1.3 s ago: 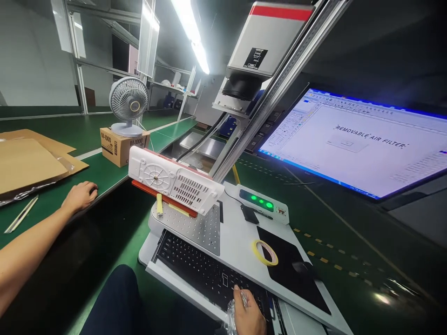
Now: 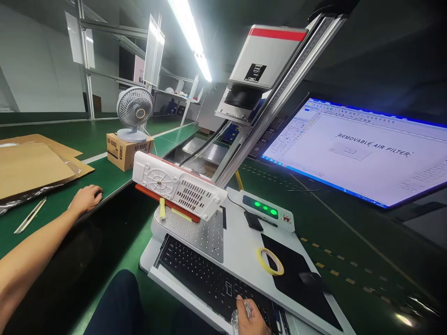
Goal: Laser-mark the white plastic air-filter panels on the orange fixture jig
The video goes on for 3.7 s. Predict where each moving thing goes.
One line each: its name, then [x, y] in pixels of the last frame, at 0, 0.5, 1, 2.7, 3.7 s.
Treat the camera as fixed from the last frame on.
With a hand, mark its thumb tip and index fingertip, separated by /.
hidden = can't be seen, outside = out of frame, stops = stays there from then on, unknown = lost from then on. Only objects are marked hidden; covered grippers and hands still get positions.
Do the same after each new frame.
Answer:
clear plastic bag: [236, 321] [236, 321] [235, 320] [248, 317] [224, 256]
left hand: [101, 193]/[102, 193] [101, 193]/[102, 193] [101, 193]/[101, 193] [101, 195]/[103, 194] [149, 173]/[143, 170]
right hand: [239, 296]/[238, 308] [239, 295]/[237, 308] [239, 295]/[238, 308] [243, 281]/[246, 297] [211, 206]/[212, 212]

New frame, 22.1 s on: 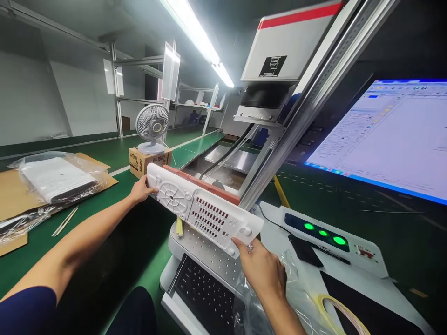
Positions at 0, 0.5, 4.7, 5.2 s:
white plastic air-filter panel: [199, 210] [200, 207] [233, 220] [183, 206]
clear plastic bag: [286, 293] [283, 285] [295, 304] hidden
right hand: [240, 239]/[244, 241] [237, 231]/[240, 237] [235, 223]/[256, 213] outside

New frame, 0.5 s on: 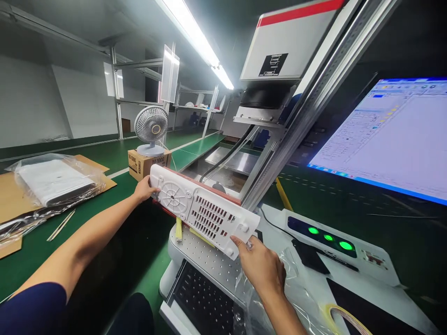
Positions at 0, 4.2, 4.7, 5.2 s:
white plastic air-filter panel: [199, 210] [233, 224] [179, 211] [179, 211]
clear plastic bag: [286, 293] [301, 315] hidden hidden
right hand: [238, 235]/[240, 242] [235, 227]/[257, 216] outside outside

